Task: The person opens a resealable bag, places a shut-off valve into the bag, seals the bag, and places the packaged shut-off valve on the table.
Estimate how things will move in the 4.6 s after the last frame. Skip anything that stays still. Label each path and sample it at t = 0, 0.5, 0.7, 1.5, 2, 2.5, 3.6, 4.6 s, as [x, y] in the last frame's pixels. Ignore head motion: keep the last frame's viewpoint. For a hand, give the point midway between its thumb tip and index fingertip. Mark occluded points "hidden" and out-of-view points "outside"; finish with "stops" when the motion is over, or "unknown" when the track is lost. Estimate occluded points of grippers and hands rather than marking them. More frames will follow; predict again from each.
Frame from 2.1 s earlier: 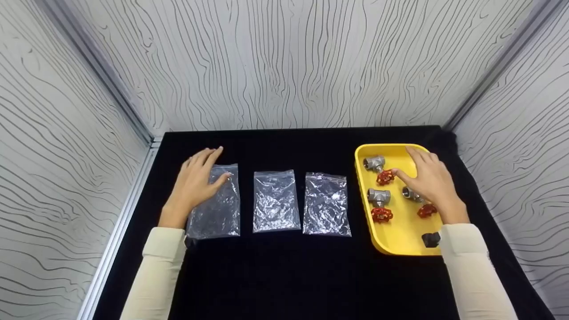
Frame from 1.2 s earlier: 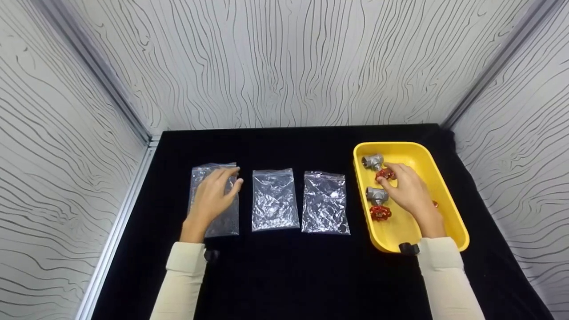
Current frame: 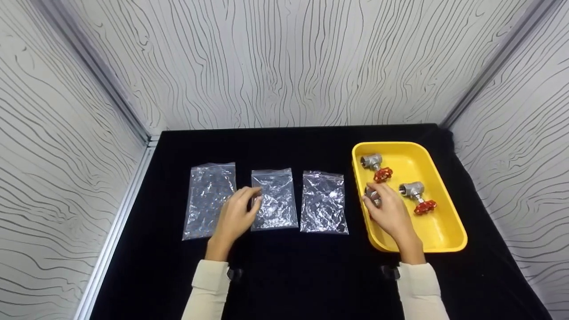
left hand: [268, 201] [282, 207] [287, 208] [304, 210] [311, 209] stops
right hand: [371, 199] [363, 205] [360, 206] [351, 208] [345, 208] [345, 209] [349, 208] [348, 202]

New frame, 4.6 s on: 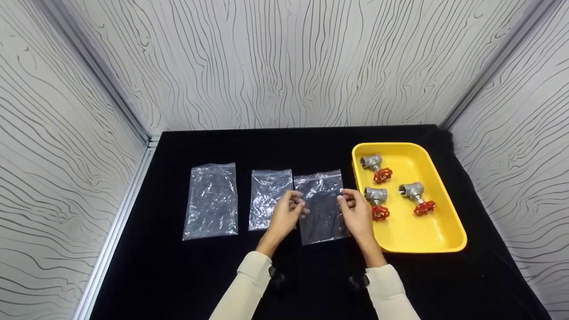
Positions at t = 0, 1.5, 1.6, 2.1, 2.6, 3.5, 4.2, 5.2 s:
clear resealable plastic bag: [321, 208] [321, 204] [320, 204] [320, 204] [321, 200] [327, 191] [316, 192] [315, 193]
left hand: [311, 207] [309, 201] [309, 201] [308, 199] [306, 194] [313, 193] [320, 193] [319, 198]
right hand: [348, 203] [352, 198] [352, 199] [351, 199] [354, 197] [353, 198] [334, 209] [326, 211]

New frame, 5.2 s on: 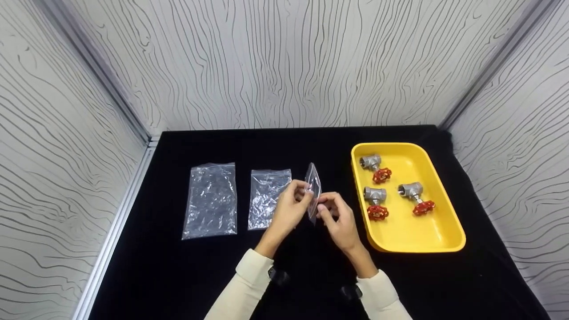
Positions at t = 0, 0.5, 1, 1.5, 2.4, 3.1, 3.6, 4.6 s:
clear resealable plastic bag: [314, 193] [307, 195] [307, 197] [307, 200] [305, 205] stops
left hand: [318, 198] [323, 201] [319, 203] [308, 200] [300, 199] [306, 200] [317, 210] [309, 216]

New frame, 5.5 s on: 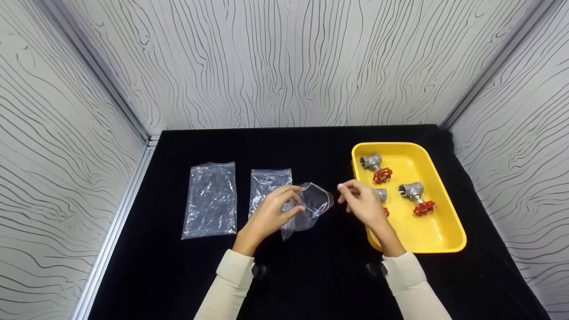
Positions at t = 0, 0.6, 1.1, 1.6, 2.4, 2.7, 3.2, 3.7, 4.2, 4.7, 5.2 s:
right hand: [345, 195] [367, 183] [376, 185] [384, 186] [380, 195] [382, 198] stops

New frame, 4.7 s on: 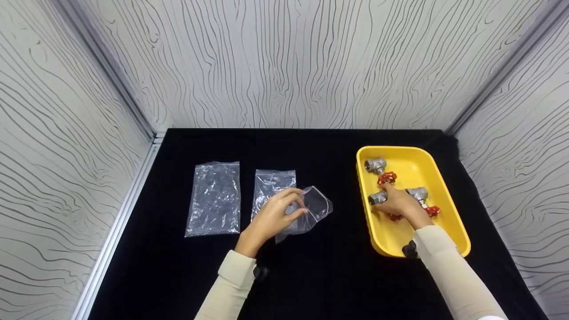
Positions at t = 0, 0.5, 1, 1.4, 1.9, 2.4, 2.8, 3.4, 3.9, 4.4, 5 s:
metal shut-off valve with red handwheel: [385, 205] [387, 202] [390, 200] [390, 197] [392, 194] [390, 191] [385, 190] [377, 188] [365, 187] [357, 188] [348, 191]
right hand: [384, 204] [388, 205] [390, 207] [392, 204] [392, 200] [390, 197] [385, 194] [376, 195] [366, 192] [357, 194] [347, 198]

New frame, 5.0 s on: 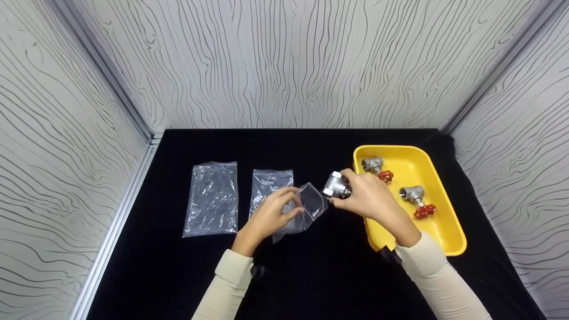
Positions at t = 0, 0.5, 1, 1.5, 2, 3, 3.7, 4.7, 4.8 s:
clear resealable plastic bag: [299, 212] [299, 211] [298, 212] [298, 215] [299, 218] [302, 219] [302, 225] [306, 229] [307, 229]
metal shut-off valve with red handwheel: [345, 189] [338, 193] [332, 198] [329, 202] [327, 207] [316, 208] [313, 213] [314, 219] [314, 219]
left hand: [308, 216] [308, 216] [309, 216] [312, 219] [314, 220] [316, 223] [318, 228] [318, 233] [318, 233]
right hand: [344, 197] [335, 201] [330, 206] [327, 210] [329, 214] [324, 220] [322, 223] stops

